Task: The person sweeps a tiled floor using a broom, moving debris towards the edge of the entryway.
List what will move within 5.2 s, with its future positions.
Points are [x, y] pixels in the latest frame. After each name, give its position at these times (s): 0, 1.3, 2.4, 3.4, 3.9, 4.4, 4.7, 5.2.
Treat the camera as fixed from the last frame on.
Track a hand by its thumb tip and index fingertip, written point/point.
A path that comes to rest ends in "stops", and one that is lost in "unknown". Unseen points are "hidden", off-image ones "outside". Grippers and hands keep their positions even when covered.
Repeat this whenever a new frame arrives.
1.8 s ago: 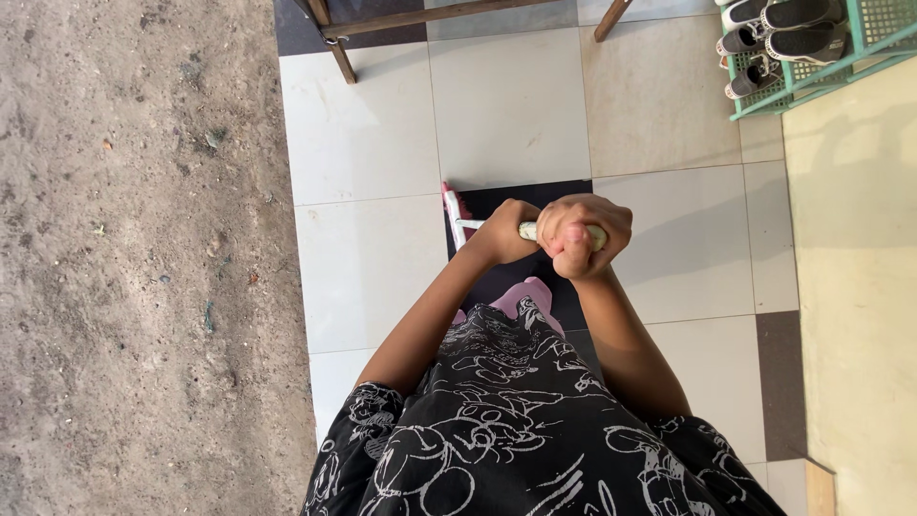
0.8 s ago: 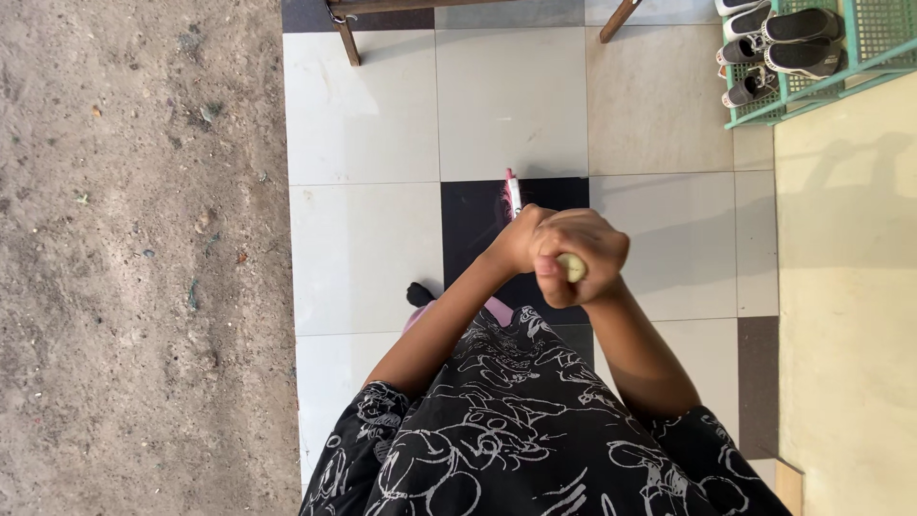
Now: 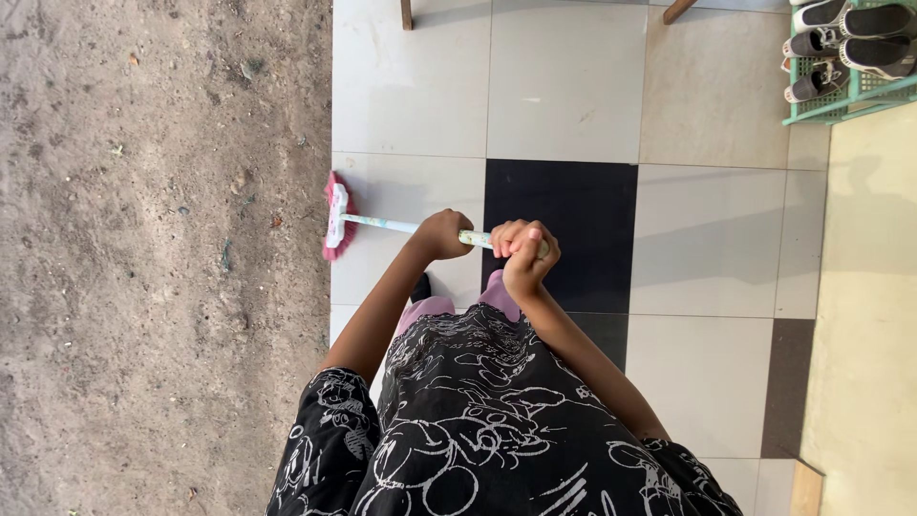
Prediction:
broom with pink bristles and patterned handle: [405, 228] [363, 205] [536, 422] [410, 447] [627, 478] [681, 447] [649, 473] [502, 460]
left hand: [471, 243]/[468, 240] [444, 216]/[436, 220] [585, 360]/[578, 355] [513, 433]/[511, 422] [670, 491]/[674, 471] [721, 455]/[706, 435] [707, 467]/[690, 461] [571, 427]/[560, 421]
right hand: [537, 225]/[520, 248] [480, 200]/[468, 230] [526, 421]/[546, 428] outside outside outside outside outside/[655, 510]

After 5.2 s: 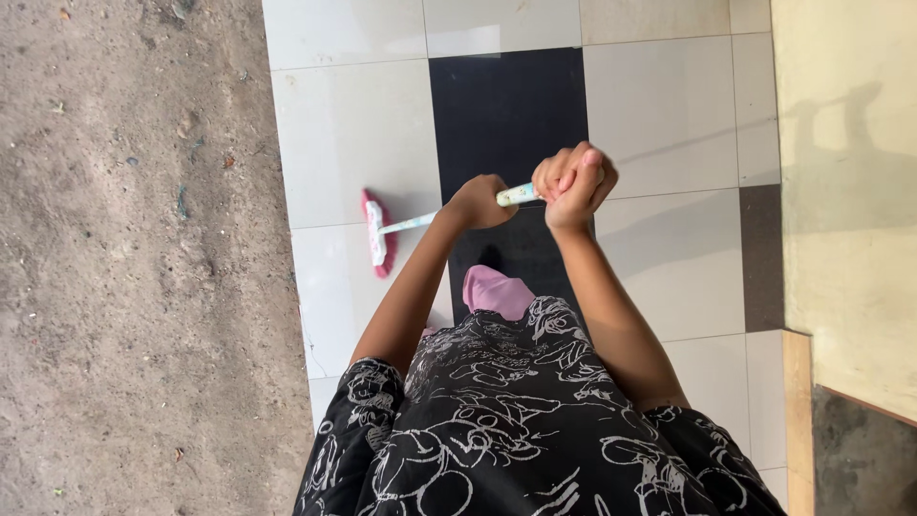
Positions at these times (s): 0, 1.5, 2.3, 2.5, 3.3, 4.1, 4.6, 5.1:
broom with pink bristles and patterned handle: [427, 219] [447, 376] [405, 402] [396, 408] [441, 504] outside outside outside
left hand: [508, 211]/[499, 213] [522, 354]/[514, 348] [479, 373]/[464, 371] [474, 382]/[463, 379] [509, 475]/[500, 459] outside outside outside
right hand: [593, 156]/[569, 190] [558, 412]/[553, 425] [538, 418]/[526, 431] [546, 425]/[533, 441] outside outside outside outside

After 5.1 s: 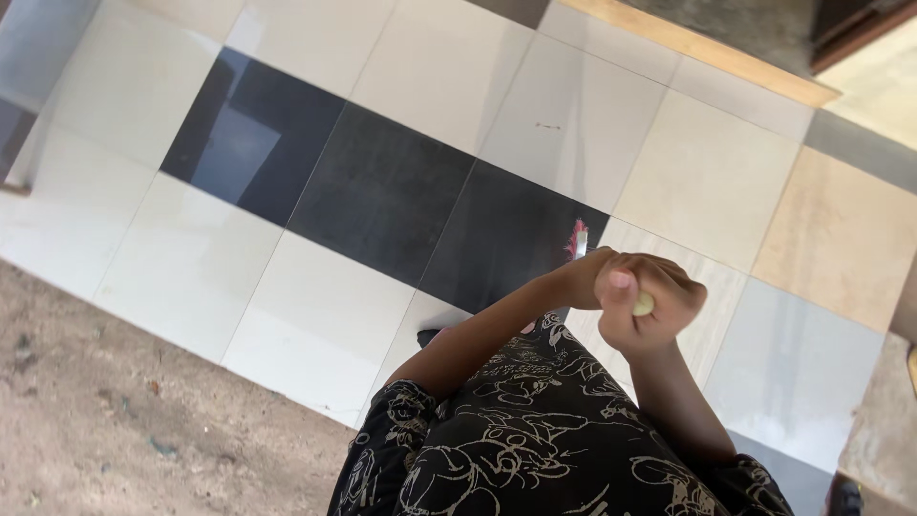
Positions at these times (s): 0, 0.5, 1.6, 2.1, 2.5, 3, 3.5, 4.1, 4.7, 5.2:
broom with pink bristles and patterned handle: [580, 248] [575, 268] [649, 291] [527, 227] [623, 239] [710, 344] [673, 315] [715, 331] [750, 324] [633, 313]
left hand: [635, 297]/[629, 289] [636, 303]/[622, 304] [700, 276]/[697, 271] [587, 266]/[568, 269] [657, 287]/[645, 286] [741, 322]/[731, 319] [732, 337]/[704, 337] [794, 356]/[757, 356] [774, 354]/[762, 347] [673, 335]/[657, 338]
right hand: [619, 262]/[623, 299] [743, 284]/[708, 300] [749, 222]/[718, 254] [703, 261]/[665, 277] [800, 286]/[745, 308] [810, 291]/[778, 313] [913, 354]/[852, 369] outside [887, 350]/[846, 373] [834, 365]/[786, 372]

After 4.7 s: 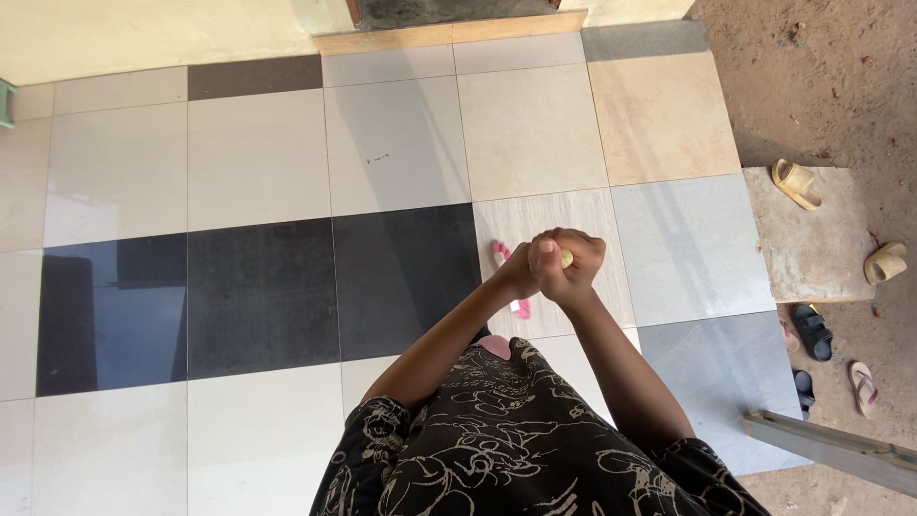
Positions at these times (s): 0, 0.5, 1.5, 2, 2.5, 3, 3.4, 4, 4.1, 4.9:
broom with pink bristles and patterned handle: [503, 259] [415, 303] [576, 265] [542, 273] [527, 272] [630, 225] [570, 256] [513, 260] [509, 263] [697, 213]
left hand: [563, 267]/[556, 265] [486, 296]/[476, 307] [633, 308]/[622, 300] [594, 286]/[579, 291] [585, 277]/[569, 286] [655, 271]/[643, 270] [616, 281]/[603, 279] [551, 275]/[547, 273] [547, 277]/[543, 275] [713, 254]/[700, 256]
right hand: [544, 235]/[549, 265] [533, 266]/[520, 289] [659, 273]/[652, 310] [673, 244]/[657, 280] [661, 240]/[666, 264] [684, 237]/[704, 263] [637, 254]/[644, 274] [557, 248]/[570, 270] [555, 247]/[566, 270] [755, 205]/[757, 233]

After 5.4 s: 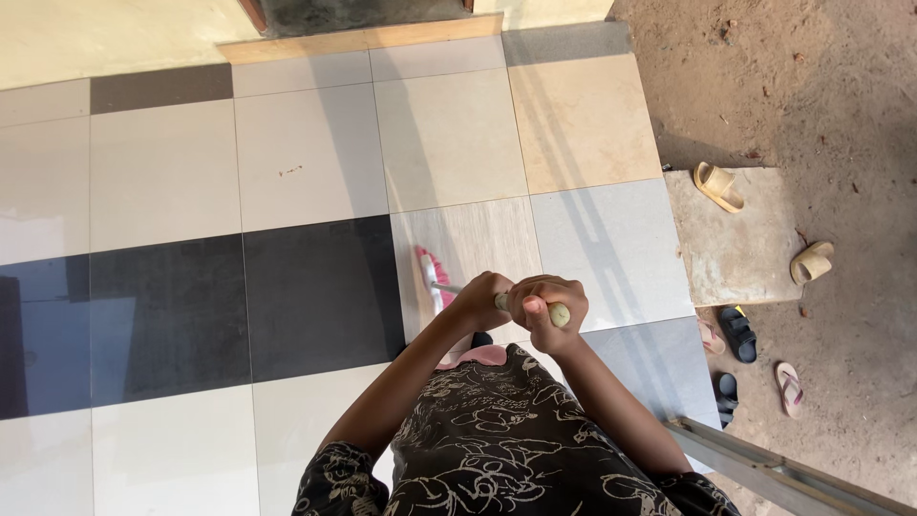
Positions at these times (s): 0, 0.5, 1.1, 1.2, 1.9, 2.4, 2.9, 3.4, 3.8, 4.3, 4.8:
broom with pink bristles and patterned handle: [453, 290] [477, 283] [546, 273] [522, 257] [396, 299] [347, 293] [464, 220] [402, 230] [326, 262] [258, 265] [305, 199]
left hand: [514, 312]/[506, 311] [546, 295]/[538, 298] [542, 270]/[553, 286] [547, 287]/[550, 292] [480, 303]/[464, 313] [440, 289]/[417, 301] [527, 269]/[512, 266] [478, 253]/[474, 250] [428, 254]/[414, 262] [358, 258]/[342, 269] [393, 235]/[394, 229]
right hand: [529, 297]/[536, 321] [591, 260]/[593, 306] [478, 265]/[491, 287] [491, 270]/[499, 293] [498, 262]/[498, 299] [458, 243]/[460, 278] [462, 254]/[494, 275] [433, 211]/[456, 238] [412, 195]/[420, 230] [357, 197]/[357, 237] [262, 183]/[291, 214]

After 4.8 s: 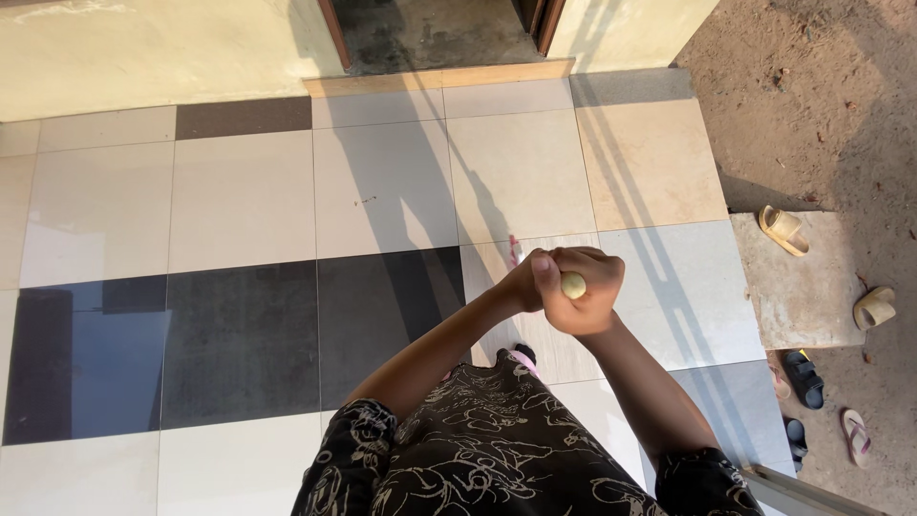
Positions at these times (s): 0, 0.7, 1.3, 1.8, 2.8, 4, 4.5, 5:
broom with pink bristles and patterned handle: [517, 255] [395, 298] [497, 221] [449, 249] [297, 272] [288, 261] [260, 229] [310, 203]
left hand: [576, 287]/[571, 281] [470, 294]/[456, 304] [564, 242]/[557, 243] [544, 233]/[525, 245] [402, 265]/[385, 277] [383, 266]/[369, 275] [361, 244]/[347, 251] [400, 220]/[396, 219]
right hand: [542, 251]/[552, 279] [519, 249]/[510, 282] [540, 180]/[546, 221] [567, 158]/[567, 199] [407, 192]/[410, 233] [375, 202]/[374, 238] [345, 175]/[350, 216] [298, 148]/[317, 194]

